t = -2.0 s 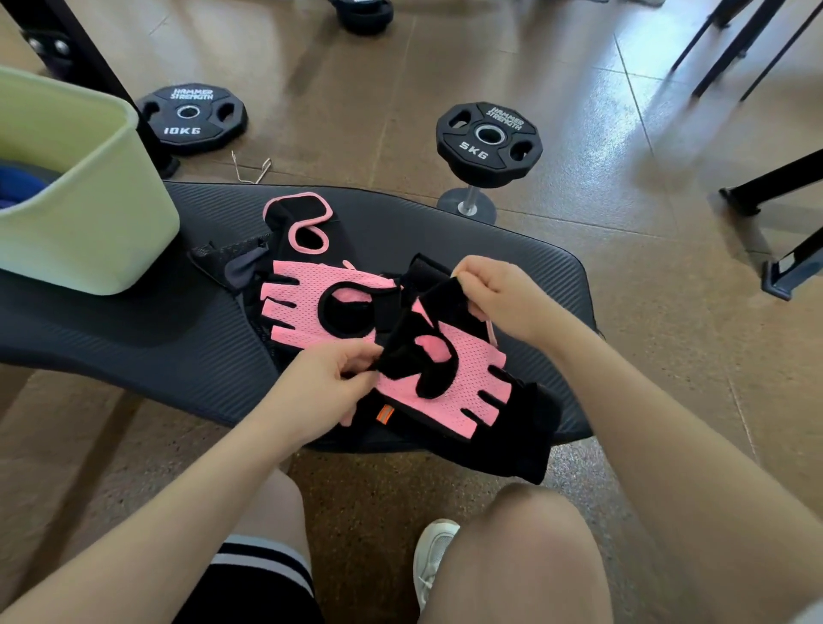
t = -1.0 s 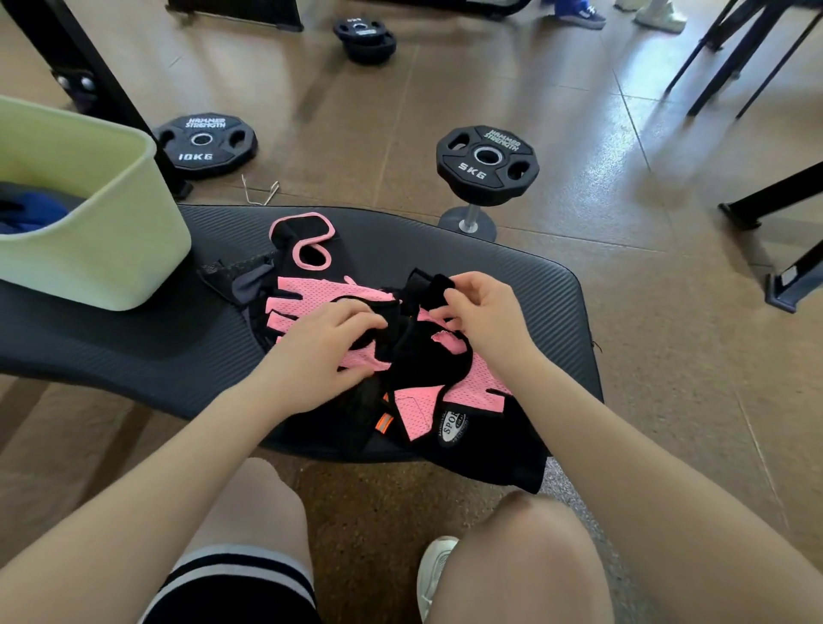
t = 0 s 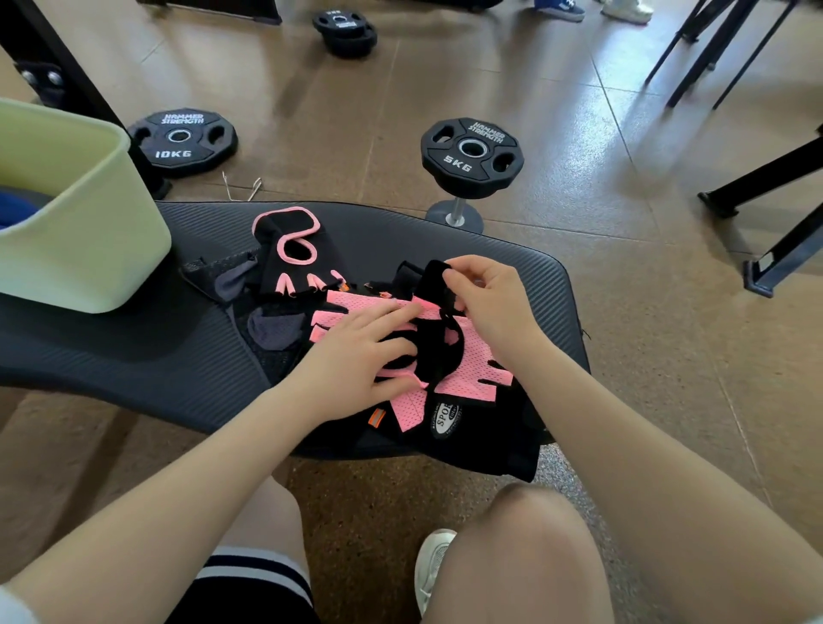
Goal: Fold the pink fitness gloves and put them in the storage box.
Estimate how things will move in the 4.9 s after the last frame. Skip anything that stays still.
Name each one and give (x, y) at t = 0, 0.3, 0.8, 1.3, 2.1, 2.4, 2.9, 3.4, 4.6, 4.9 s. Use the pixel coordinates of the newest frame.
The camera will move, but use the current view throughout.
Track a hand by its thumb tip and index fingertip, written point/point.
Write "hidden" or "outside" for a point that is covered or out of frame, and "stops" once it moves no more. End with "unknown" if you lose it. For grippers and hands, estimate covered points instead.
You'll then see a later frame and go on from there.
pink mesh fingerless glove: (460, 362) (449, 373) (471, 350) (471, 351) (443, 360) (468, 338) (450, 352) (430, 317) (62, 245) (100, 259)
pink mesh fingerless glove: (370, 328) (369, 325) (382, 330) (380, 333) (370, 324) (371, 324) (370, 327) (357, 310) outside outside
left hand: (417, 383)/(409, 360) (424, 365)/(406, 342) (419, 374)/(430, 301) (410, 365)/(423, 295) (412, 355)/(408, 286) (411, 345)/(415, 299) (397, 329)/(407, 318) (363, 301)/(346, 294) outside (31, 256)/(83, 246)
right hand: (444, 271)/(433, 270) (429, 302)/(414, 299) (422, 400)/(425, 383) (429, 389)/(426, 389) (422, 314)/(420, 296) (411, 346)/(411, 343) (427, 298)/(426, 309) (408, 294)/(411, 285) (7, 165)/(34, 162) (12, 179)/(25, 200)

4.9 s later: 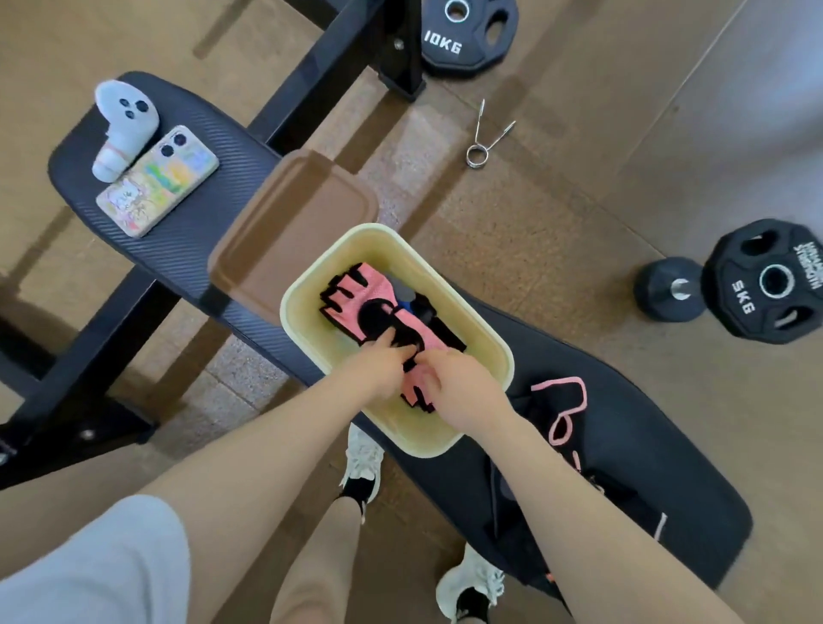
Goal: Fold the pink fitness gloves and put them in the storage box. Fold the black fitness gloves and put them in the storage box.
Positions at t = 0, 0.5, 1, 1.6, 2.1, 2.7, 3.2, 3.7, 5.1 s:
pink mesh fingerless glove: (422, 363) (418, 351) (415, 380) (415, 380) (415, 380) (415, 380) hidden hidden hidden
black glove with orange trim: (523, 524) (523, 524) (554, 495) (539, 447) (504, 431) (543, 480) (563, 496) (595, 486) (496, 439)
black glove with orange trim: (590, 593) (590, 593) (607, 606) (583, 570) (613, 595) (651, 615) stops
left hand: (394, 370)/(413, 342) (474, 404)/(483, 374) (584, 608)/(596, 571) (564, 570)/(564, 509) (517, 546)/(510, 505) (529, 552)/(539, 554) (556, 552)/(581, 557) (514, 501)/(522, 494) (549, 520)/(574, 496)
right hand: (424, 366)/(413, 352) (600, 453)/(573, 447) outside (596, 566)/(611, 548) (584, 548)/(602, 531) (596, 560)/(595, 572) (576, 569)/(584, 547) (637, 545)/(649, 527) (574, 521)/(570, 504)

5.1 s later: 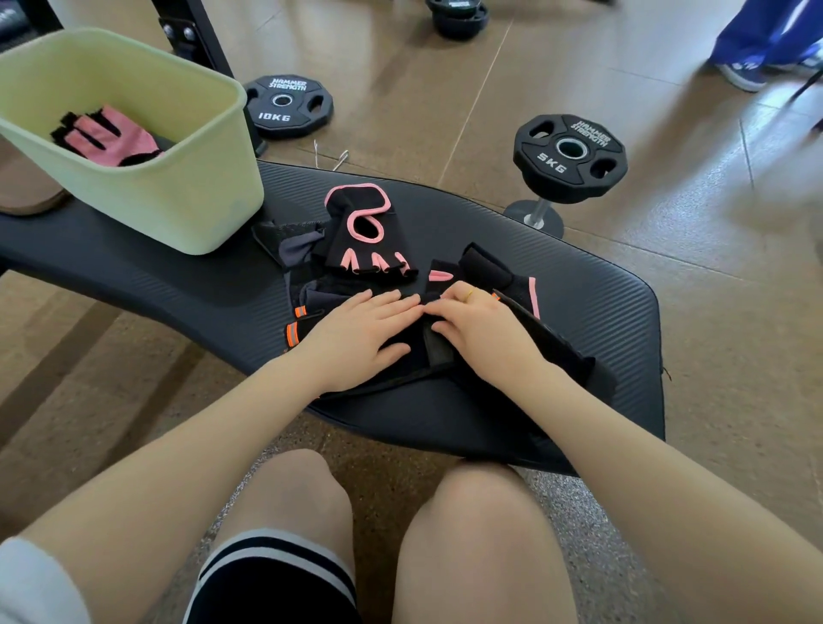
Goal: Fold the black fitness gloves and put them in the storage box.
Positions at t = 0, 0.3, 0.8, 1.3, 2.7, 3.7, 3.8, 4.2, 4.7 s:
black glove with orange trim: (363, 341) (364, 340) (363, 343) (362, 334) (344, 340) (342, 349) stops
black glove with orange trim: (547, 347) (547, 347) (547, 347) (514, 367) (511, 368) (516, 409) (515, 410) (499, 375) (489, 352)
left hand: (409, 343)/(426, 299) (410, 343)/(424, 299) (414, 355)/(425, 303) (440, 377)/(446, 366) (395, 326)/(386, 332) (401, 360)/(406, 352) (406, 388)/(405, 375) (410, 402)/(403, 365) (417, 400)/(411, 334)
right hand: (435, 326)/(428, 314) (435, 326)/(428, 312) (441, 380)/(445, 381) (521, 347)/(538, 314) (452, 320)/(447, 311) (451, 386)/(426, 396) (452, 385)/(424, 394) (423, 339)/(432, 311) (430, 313)/(439, 302)

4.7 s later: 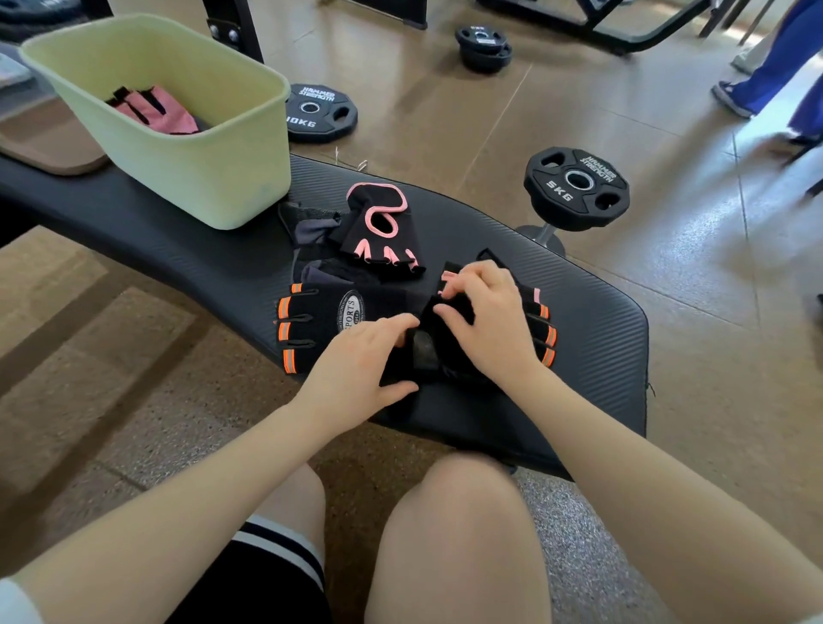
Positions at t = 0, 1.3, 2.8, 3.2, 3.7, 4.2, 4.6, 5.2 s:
black glove with orange trim: (350, 327) (336, 324) (333, 311) (342, 321) (395, 155) outside (129, 64) (161, 102)
black glove with orange trim: (489, 341) (477, 324) (469, 319) (475, 345) (510, 198) outside (208, 79) (238, 124)
left hand: (415, 384)/(417, 321) (402, 337)/(404, 345) (347, 369)/(393, 338) (370, 386)/(363, 406) (431, 215)/(402, 189) outside (152, 92)/(132, 100) (164, 126)/(178, 87)
right hand: (436, 304)/(446, 295) (433, 374)/(431, 351) (394, 322)/(400, 261) (392, 335)/(410, 306) (444, 196)/(445, 177) outside (199, 66)/(203, 69) (213, 172)/(222, 150)

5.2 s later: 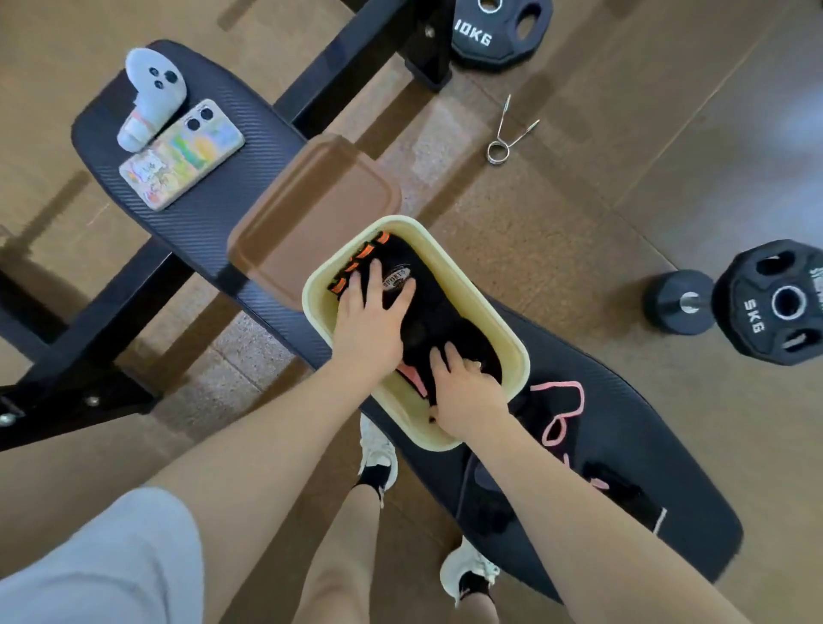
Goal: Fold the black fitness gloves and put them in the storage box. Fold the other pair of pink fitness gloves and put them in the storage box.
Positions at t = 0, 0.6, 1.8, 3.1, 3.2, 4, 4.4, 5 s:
black glove with pink trim: (626, 502) (626, 502) (608, 500) (572, 514) (572, 512) (562, 510) (562, 523) (570, 521)
left hand: (394, 328)/(407, 270) (435, 365)/(451, 334) (580, 524)/(589, 502) (579, 529)/(597, 506) (577, 526)/(600, 505) (556, 526)/(558, 495) (555, 526)/(557, 495) (571, 523)/(571, 478)
right hand: (434, 398)/(435, 341) (534, 398)/(514, 373) (625, 542)/(630, 518) (600, 521)/(602, 500) (600, 517)/(602, 502) (589, 518)/(583, 520) (605, 558)/(591, 541) (584, 584)/(577, 583)

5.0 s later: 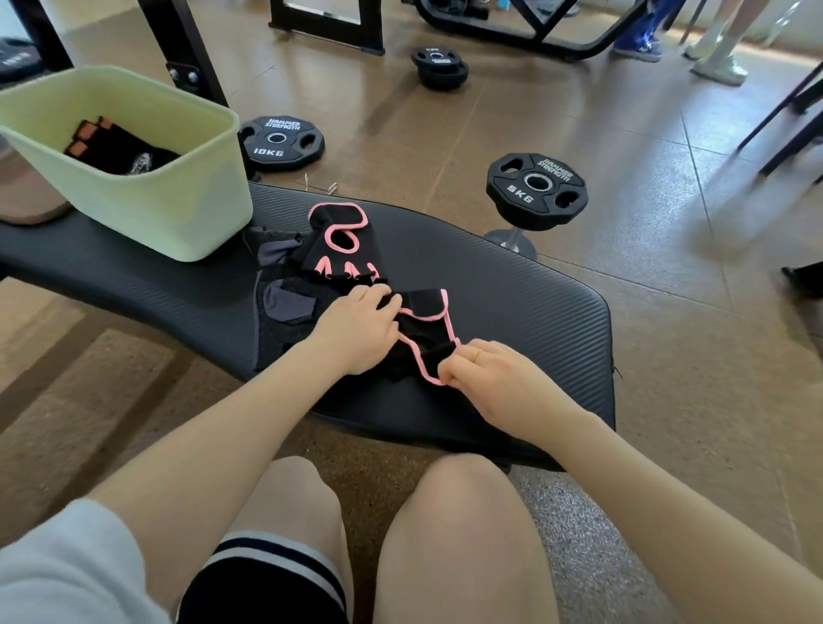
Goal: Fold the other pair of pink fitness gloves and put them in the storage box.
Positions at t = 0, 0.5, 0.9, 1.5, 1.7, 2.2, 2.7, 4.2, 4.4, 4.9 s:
black glove with pink trim: (411, 332) (391, 320) (376, 316) (386, 337) (383, 339) (379, 348) (381, 343) (373, 343) (372, 343) (380, 346)
black glove with pink trim: (342, 242) (342, 242) (345, 243) (507, 343) (498, 347) (492, 353) (464, 350) (465, 335) (463, 335) (470, 333)
left hand: (403, 318)/(393, 292) (404, 361)/(407, 315) (386, 363)/(387, 334) (386, 339)/(372, 359) (384, 347)/(390, 353) (404, 337)/(404, 312) (399, 296)/(396, 302) (411, 359)/(407, 355) (407, 353)/(409, 318) (394, 311)/(389, 290)
right hand: (455, 384)/(446, 388) (390, 258)/(391, 259) (364, 254)/(377, 258) (480, 289)/(466, 278) (454, 330)/(449, 307) (450, 313)/(454, 316) (418, 314)/(433, 294) (429, 370)/(418, 345) (433, 346)/(419, 334) (412, 306)/(426, 308)

